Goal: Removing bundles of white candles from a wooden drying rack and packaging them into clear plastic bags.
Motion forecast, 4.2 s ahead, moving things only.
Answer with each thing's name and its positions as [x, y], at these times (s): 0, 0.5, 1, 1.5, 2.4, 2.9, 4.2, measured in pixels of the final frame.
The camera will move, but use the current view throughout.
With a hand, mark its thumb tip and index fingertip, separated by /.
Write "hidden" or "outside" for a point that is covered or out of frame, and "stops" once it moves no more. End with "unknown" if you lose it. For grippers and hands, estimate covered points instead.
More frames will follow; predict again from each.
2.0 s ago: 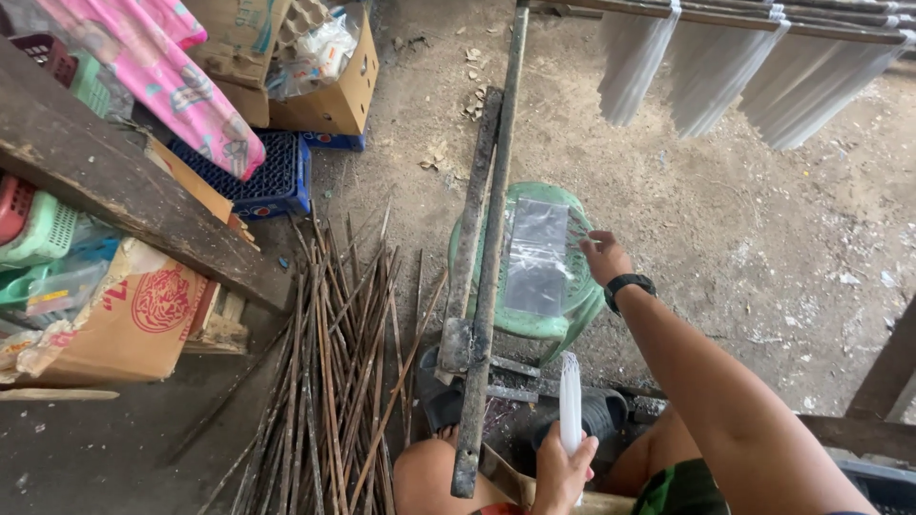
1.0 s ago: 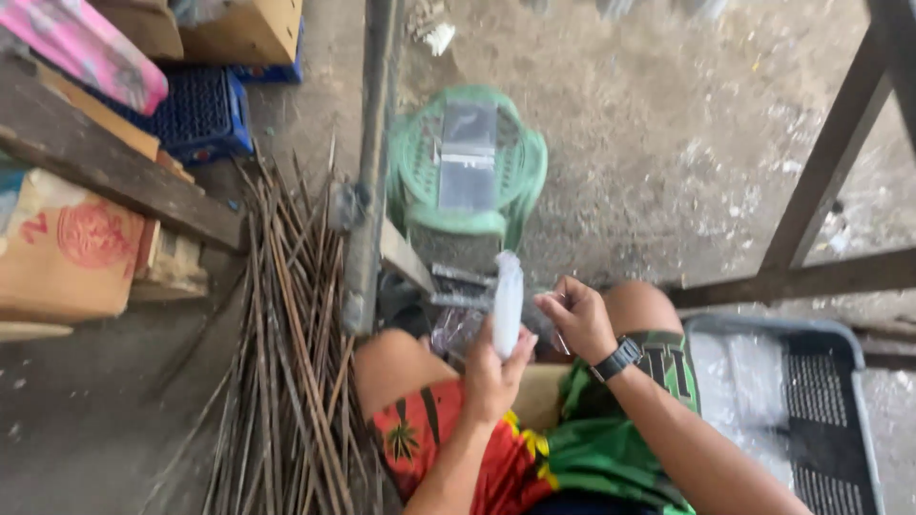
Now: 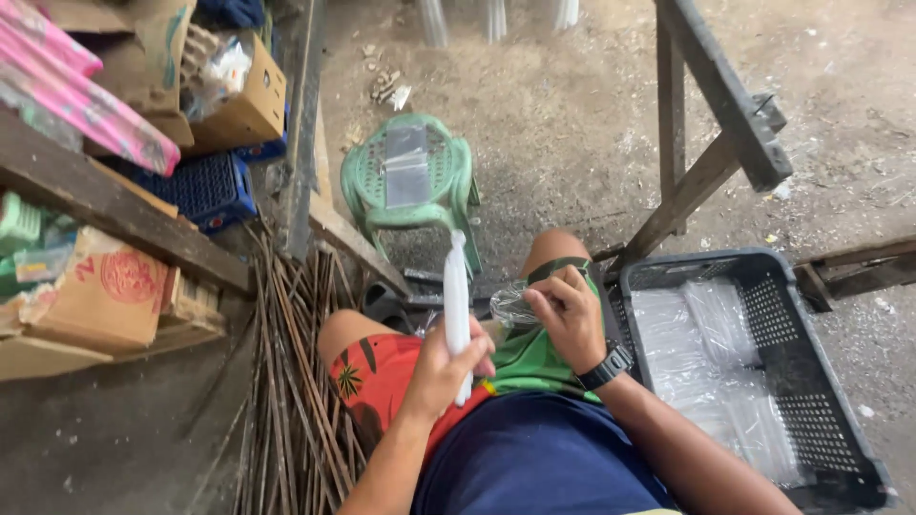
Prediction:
bundle of white candles: [457, 315] [471, 370] [467, 331] [448, 312] [595, 321] [643, 329] [689, 307]
clear plastic bag: [512, 305] [475, 294] [472, 319] [451, 322] [593, 311] [643, 324] [688, 304]
left hand: [486, 338]/[484, 338] [487, 396]/[489, 394] [455, 303]/[476, 319] [458, 328]/[466, 325] [563, 351]/[562, 350] [604, 340]/[602, 343] [668, 237]/[655, 235]
right hand: [527, 289]/[530, 292] [496, 283]/[486, 278] [475, 298]/[473, 299] [481, 370]/[471, 373] [608, 301]/[603, 293] [670, 319]/[650, 306] [683, 302]/[677, 299]

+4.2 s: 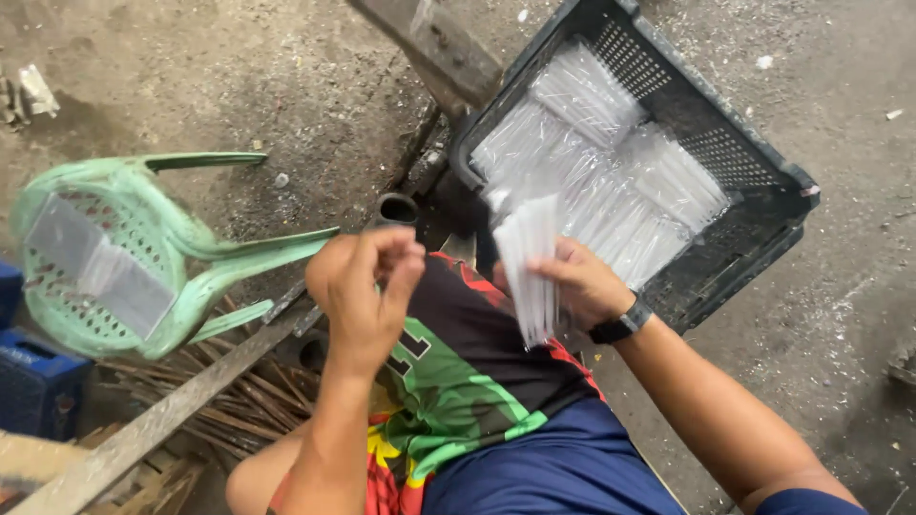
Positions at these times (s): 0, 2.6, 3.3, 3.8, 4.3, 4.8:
long wooden rod: hidden outside [73, 192] [127, 251] outside [36, 205]
bundle of white candles: hidden outside [9, 421] [148, 489] outside outside
bundle of white candles: hidden outside [51, 376] [76, 436] [99, 439] [50, 348]
bundle of white candles: hidden hidden [118, 219] [142, 269] [171, 287] [151, 153]
left hand: [427, 261]/[414, 241] [299, 328]/[297, 328] outside outside outside outside
right hand: [517, 269]/[511, 259] outside outside outside outside outside

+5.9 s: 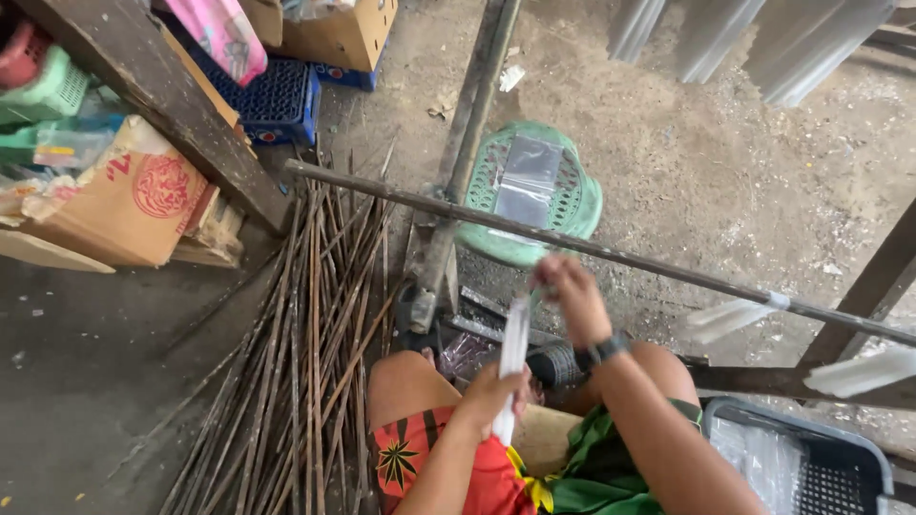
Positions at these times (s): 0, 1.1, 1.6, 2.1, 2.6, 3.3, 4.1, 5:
bundle of white candles: [511, 369] [495, 338] [496, 346] [492, 328] [475, 380] [549, 390] [566, 406] [563, 454]
clear plastic bag: hidden [534, 187] [533, 191] [548, 196] [538, 361] [623, 459] [648, 451] [600, 415]
left hand: [532, 373]/[527, 384] [506, 323]/[500, 350] [511, 340]/[504, 358] [509, 327]/[508, 347] [528, 410]/[519, 398] [609, 460]/[591, 442] [600, 466]/[587, 452] [592, 455]/[592, 453]
right hand: [551, 260]/[537, 271] [548, 181]/[560, 186] [555, 185]/[556, 195] [577, 183]/[572, 188] [555, 359]/[566, 365] [664, 511]/[651, 501] [634, 498]/[637, 480] [595, 439]/[587, 434]

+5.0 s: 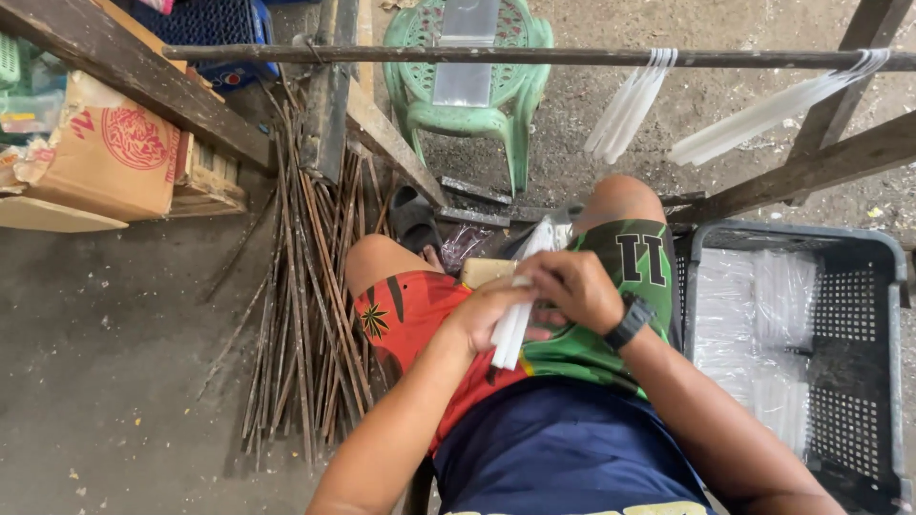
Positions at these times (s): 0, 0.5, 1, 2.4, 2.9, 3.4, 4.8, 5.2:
long wooden rod: [587, 57] [587, 57] [587, 57] [587, 57] [587, 57] [587, 57] [681, 68] [670, 56]
bundle of white candles: [522, 298] [516, 278] [621, 293] [825, 312] [801, 322] [722, 297] hidden hidden
clear plastic bag: [541, 250] [522, 268] [615, 300] [812, 315] [804, 322] [720, 298] hidden hidden
bundle of white candles: [627, 112] [627, 112] [627, 112] [627, 112] [627, 112] [627, 112] [645, 154] [596, 170]
bundle of white candles: [766, 114] [766, 114] [766, 114] [766, 114] [766, 114] [766, 114] [809, 106] [820, 117]
left hand: [538, 289]/[543, 289] [490, 270]/[524, 285] [562, 320]/[576, 299] [766, 280]/[810, 286] [822, 231]/[831, 221] [769, 260]/[757, 255] [684, 162]/[680, 143] [627, 171]/[625, 167]
right hand: [526, 268]/[522, 267] [507, 300]/[506, 296] [647, 290]/[611, 260] [884, 337]/[822, 295] [828, 321]/[822, 315] [742, 305]/[739, 311] [745, 87]/[748, 34] [763, 60]/[754, 36]

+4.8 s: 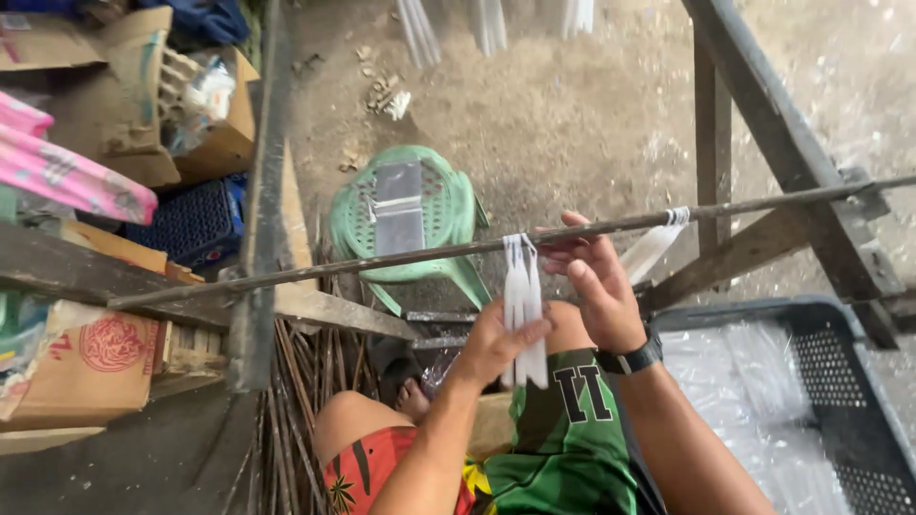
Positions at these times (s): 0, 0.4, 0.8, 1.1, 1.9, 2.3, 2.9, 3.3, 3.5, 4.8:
long wooden rod: [537, 237] [533, 219] [489, 192] [474, 194] [377, 277] stops
bundle of white candles: [524, 315] [484, 335] [262, 330] [129, 328] [398, 387] [389, 379] [395, 374] [392, 376] stops
clear plastic bag: hidden hidden hidden hidden hidden [404, 214] [404, 214] [400, 210] [391, 202] [440, 343]
bundle of white candles: [647, 252] [665, 251] [711, 238] [721, 225] [658, 258] stops
left hand: [552, 323]/[549, 302] [500, 344]/[504, 334] [246, 325]/[264, 301] [105, 313]/[116, 315] [399, 376]/[402, 379] [384, 362]/[388, 372] [391, 354]/[395, 359] [388, 356]/[391, 363] [386, 358]/[389, 365] [393, 379]/[395, 374]
right hand: [572, 263]/[568, 216] [584, 236]/[572, 218] [614, 211]/[599, 208] [632, 204]/[618, 207] [441, 280]/[440, 281] [409, 212]/[421, 206] [414, 202]/[418, 207] [410, 194]/[415, 197] [398, 188]/[401, 188] [422, 309]/[421, 313]

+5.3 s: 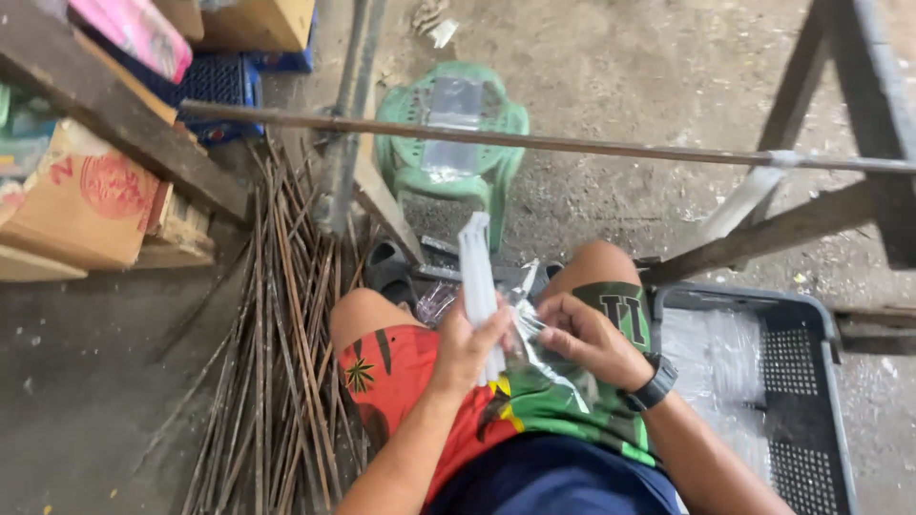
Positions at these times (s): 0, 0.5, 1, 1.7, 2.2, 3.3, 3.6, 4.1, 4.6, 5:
bundle of white candles: [481, 293] [446, 272] [549, 305] [541, 383] [523, 382] [561, 312] [600, 325] [654, 319] [706, 332] [758, 393]
clear plastic bag: [541, 343] [518, 312] [561, 311] [557, 304] [553, 287] [542, 325] [578, 336] [614, 334] [654, 340] [733, 396]
left hand: [513, 303]/[502, 297] [483, 281]/[470, 276] [559, 338]/[544, 321] [562, 403]/[554, 390] [548, 385]/[542, 377] [527, 333]/[553, 335] [565, 375]/[564, 354] [616, 349]/[611, 347] [666, 348]/[653, 340] [680, 333]/[661, 337]
right hand: [544, 329]/[538, 318] [592, 352]/[583, 350] [556, 325]/[563, 329] [580, 313]/[571, 303] [557, 307]/[546, 302] [605, 306]/[566, 300] [614, 317]/[602, 297] [673, 309]/[657, 291] [742, 328]/[712, 309] [777, 391]/[770, 385]

